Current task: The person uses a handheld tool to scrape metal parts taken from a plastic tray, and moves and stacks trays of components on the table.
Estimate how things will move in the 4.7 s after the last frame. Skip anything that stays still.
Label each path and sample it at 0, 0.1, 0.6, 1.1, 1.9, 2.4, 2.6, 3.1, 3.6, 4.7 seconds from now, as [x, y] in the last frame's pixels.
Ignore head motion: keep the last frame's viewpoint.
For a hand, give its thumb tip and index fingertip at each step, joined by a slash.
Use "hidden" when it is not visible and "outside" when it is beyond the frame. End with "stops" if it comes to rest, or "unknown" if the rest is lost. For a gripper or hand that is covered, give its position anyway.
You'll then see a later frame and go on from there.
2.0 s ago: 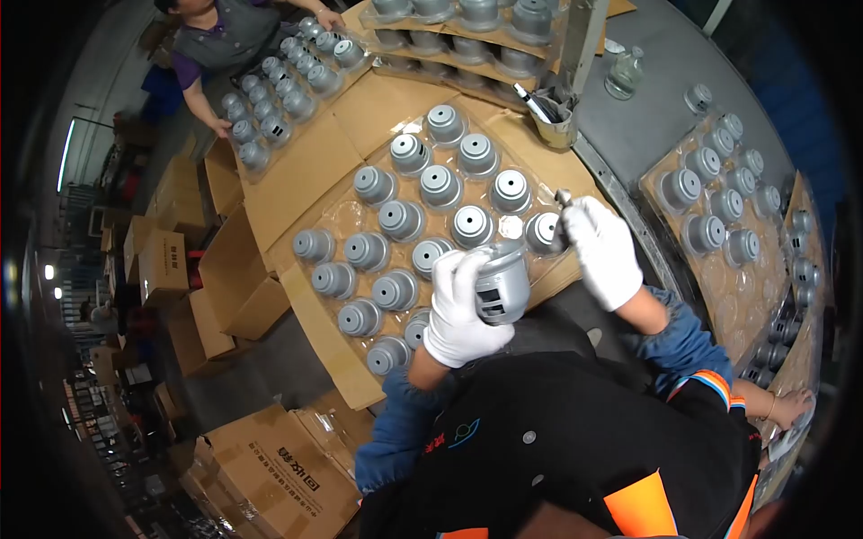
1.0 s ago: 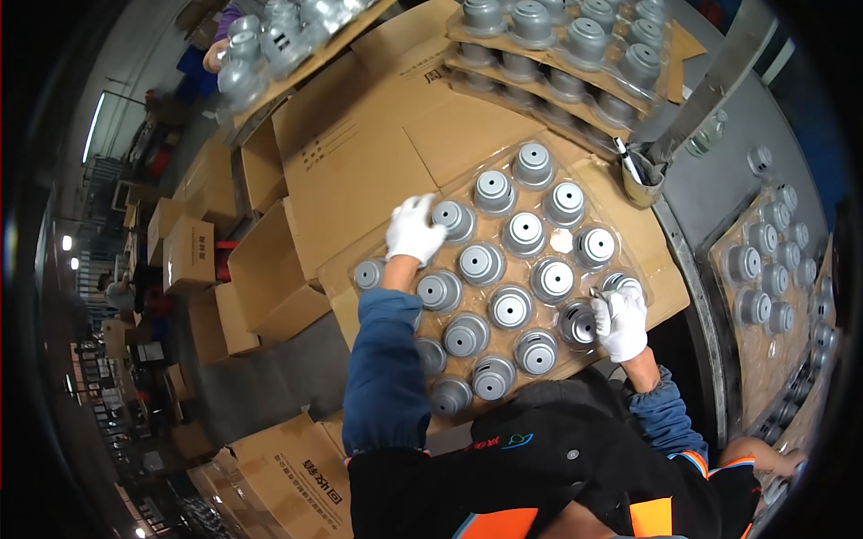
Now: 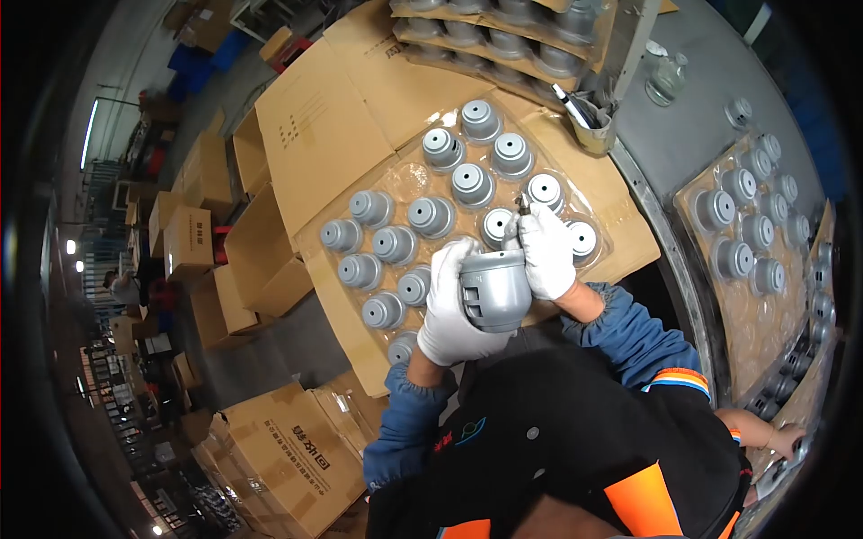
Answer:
small metal scraping tool: [523, 209] [526, 211] [554, 270] [558, 284] [575, 271] [587, 222] [580, 232] [563, 213] [543, 184] [551, 236]
silver cup-shaped metal part: [494, 290] [504, 294] [514, 295] [521, 305] [545, 305] [393, 172] [406, 180] stops
silver cup-shaped metal part: [441, 148] [441, 148] [441, 148] [441, 148] [441, 148] [441, 148] [441, 148] [445, 143] [489, 247] [504, 290]
left hand: [512, 317]/[467, 243] [514, 325]/[482, 255] [515, 322]/[497, 266] [518, 338]/[513, 283] [542, 333]/[546, 281] [394, 176]/[384, 156] [406, 174]/[407, 167] [450, 157]/[438, 128] [510, 279]/[450, 233] [510, 318]/[480, 254]
right hand: [521, 218]/[510, 229] [523, 220]/[514, 224] [580, 277]/[568, 258] [593, 299]/[577, 275] [585, 270]/[584, 258] [586, 221]/[592, 218] [578, 232]/[586, 228] [562, 212]/[566, 209] [536, 191]/[527, 194] [547, 247]/[550, 227]

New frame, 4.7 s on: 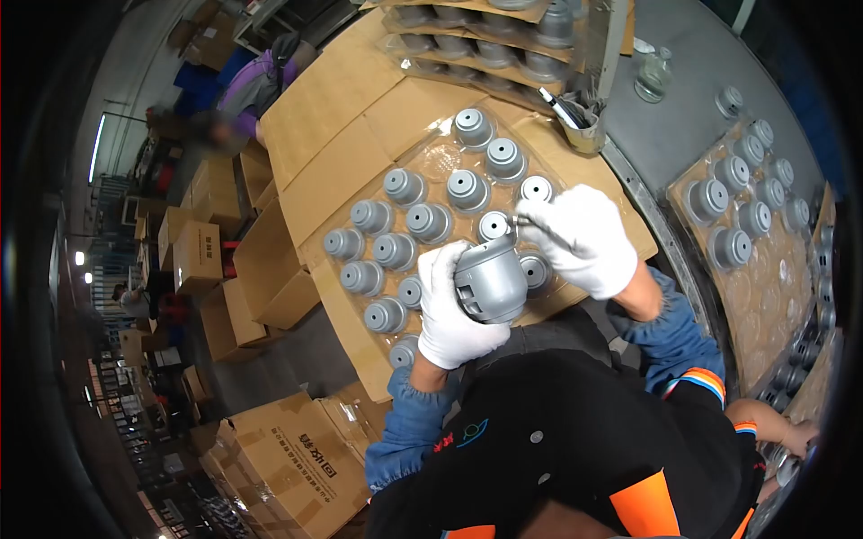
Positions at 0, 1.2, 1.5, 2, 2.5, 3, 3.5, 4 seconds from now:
small metal scraping tool: [527, 224] [537, 252] [537, 262] [543, 264] [598, 214] [604, 210] [615, 203] [586, 210]
silver cup-shaped metal part: [491, 282] [491, 271] [492, 268] [490, 254] [527, 285] [540, 291] [547, 261] [439, 162]
left hand: [498, 309]/[463, 245] [500, 308]/[505, 257] [499, 302]/[512, 259] [501, 279]/[517, 263] [531, 319]/[513, 247] [547, 322]/[521, 255] [550, 294]/[526, 218] [444, 152]/[434, 149]
right hand: [525, 235]/[526, 215] [542, 272]/[553, 267] [539, 257]/[552, 280] [555, 253]/[556, 269] [598, 214]/[592, 216] [599, 211]/[608, 217] [612, 202]/[618, 205] [583, 211]/[585, 210]

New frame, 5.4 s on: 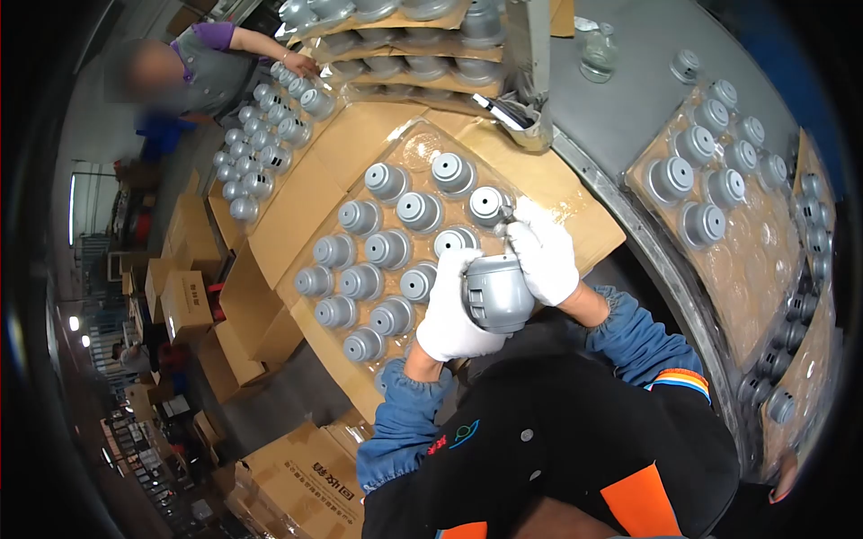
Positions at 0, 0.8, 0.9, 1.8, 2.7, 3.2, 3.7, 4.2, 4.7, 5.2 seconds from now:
small metal scraping tool: [510, 220] [591, 285] [590, 285] [581, 276] [579, 265] [589, 269] [589, 260] [586, 269] [591, 271] [595, 272]
silver cup-shaped metal part: [498, 292] [541, 279] [534, 272] [541, 298] [536, 274] [527, 266] [539, 296] [547, 301] [554, 299] [546, 283]
left hand: [513, 335]/[479, 253] [526, 259]/[562, 253] [570, 296]/[566, 261] [531, 329]/[539, 265] [527, 313]/[549, 263] [525, 303]/[542, 259] [543, 325]/[530, 257] [546, 324]/[547, 260] [550, 325]/[557, 268] [544, 316]/[560, 270]
right hand: [511, 233]/[504, 218] [592, 298]/[597, 294] [634, 293]/[627, 304] [605, 289]/[598, 263] [585, 272]/[593, 279] [597, 251]/[591, 285] [599, 271]/[603, 251] [605, 284]/[602, 277] [601, 283]/[618, 285] [606, 260]/[614, 293]

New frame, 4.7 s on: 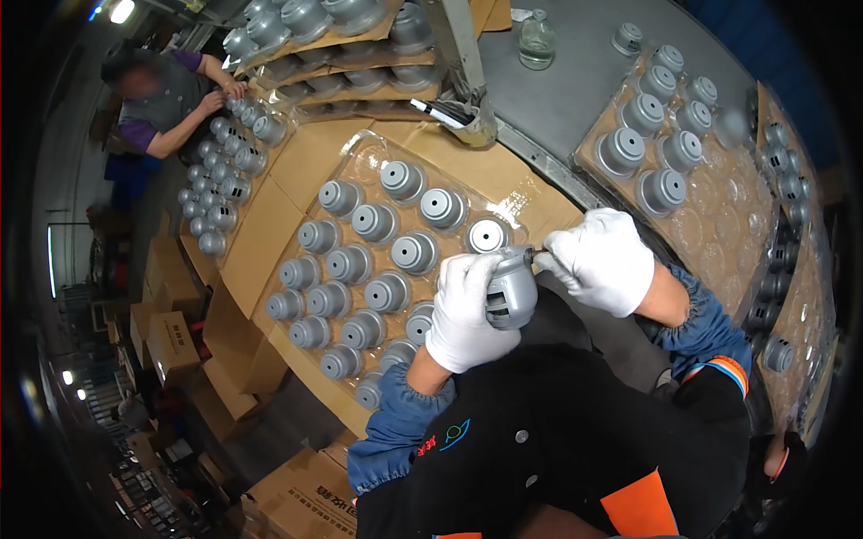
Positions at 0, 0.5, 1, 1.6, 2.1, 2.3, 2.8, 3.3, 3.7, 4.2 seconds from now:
small metal scraping tool: [537, 252] [544, 253] [477, 226] [540, 174] [470, 145] [495, 159] [485, 176] [468, 172] hidden hidden
silver cup-shaped metal part: [507, 287] [498, 272] [521, 304] [467, 257] [495, 235] [398, 174] [357, 154] [366, 160] stops
left hand: [507, 314]/[500, 254] [501, 305]/[504, 256] [529, 316]/[517, 250] [482, 283]/[433, 227] [498, 255]/[488, 196] [421, 197]/[367, 151] [353, 142]/[352, 142] [314, 189]/[292, 182] [333, 370]/[335, 372] [333, 369]/[328, 353]
right hand: [548, 263]/[567, 261] [553, 239]/[568, 271] [488, 239]/[497, 236] [542, 175]/[557, 182] [474, 149]/[482, 150] [499, 157]/[509, 162] [487, 172]/[497, 175] [474, 164]/[477, 153] [459, 188]/[463, 187] [469, 205]/[463, 202]

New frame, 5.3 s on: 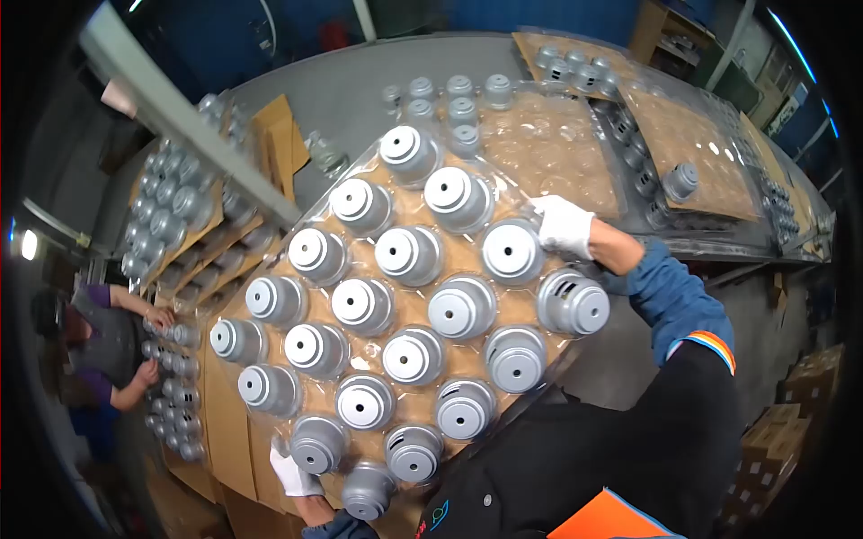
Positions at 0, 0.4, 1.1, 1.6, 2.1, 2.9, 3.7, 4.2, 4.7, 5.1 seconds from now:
silver cup-shaped metal part: [275, 299] [387, 140] [458, 78] [454, 81] [473, 80] [466, 82] [299, 291] [266, 367] [275, 402] [269, 402]
silver cup-shaped metal part: [318, 255] [434, 126] [499, 83] [502, 85] [514, 88] [508, 90] [360, 241] [285, 324] [282, 369] [277, 372]
silver cup-shaped metal part: [360, 205] [479, 107] [539, 83] [545, 83] [553, 93] [549, 91] [412, 195] [304, 276] [285, 334] [285, 335]
silver cup-shaped metal part: [409, 154] [527, 80] [581, 72] [586, 78] [597, 94] [592, 92] [457, 149] [336, 217] [293, 290] [295, 287]
plastic tray full of metal parts: [387, 330] [486, 208] [525, 156] [526, 155] [519, 154] [518, 157] [431, 319] [365, 376] [336, 399] [334, 401]
left hand: [288, 434]/[287, 427] [339, 309]/[329, 298] [380, 224]/[366, 196] [380, 195]/[383, 187] [377, 178]/[381, 169] [374, 183]/[373, 176] [333, 429]/[302, 413] [281, 388]/[297, 380] [282, 410]/[293, 404] [301, 460]/[310, 454]
right hand: [535, 241]/[524, 231] [627, 182]/[615, 169] [648, 165]/[639, 150] [614, 157]/[598, 143] [640, 191]/[626, 175] [641, 186]/[624, 165] [579, 228]/[573, 215] [474, 279]/[457, 261] [390, 318]/[377, 306] [388, 314]/[378, 304]

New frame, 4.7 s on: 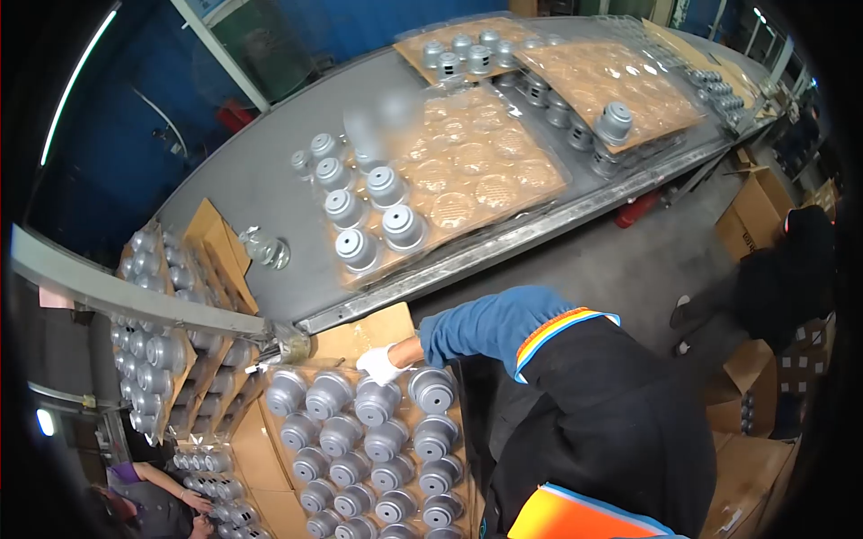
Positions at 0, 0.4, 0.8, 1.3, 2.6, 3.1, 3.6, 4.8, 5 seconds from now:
silver cup-shaped metal part: [318, 496] [315, 497] [323, 521] [321, 512] stops
silver cup-shaped metal part: [311, 464] [309, 467] [315, 490] [309, 481] stops
silver cup-shaped metal part: [299, 431] [301, 431] [307, 455] [303, 448] stops
silver cup-shaped metal part: [286, 392] [293, 388] [295, 414] stops
plastic tray full of metal parts: [369, 472] [373, 473] [385, 493] [372, 485] stops
partly filled plastic tray of metal parts: [430, 168] [430, 168] [430, 168] [430, 168] [438, 148] [441, 81] [443, 37] [451, 34] [451, 34]
left hand: [329, 498]/[337, 488] [368, 532]/[374, 523] outside [331, 536]/[324, 529] [303, 227]/[307, 225] unknown
right hand: [382, 384]/[367, 376] [380, 379]/[368, 373] [384, 403]/[366, 397] [371, 334]/[361, 320] [508, 85]/[508, 80] unknown

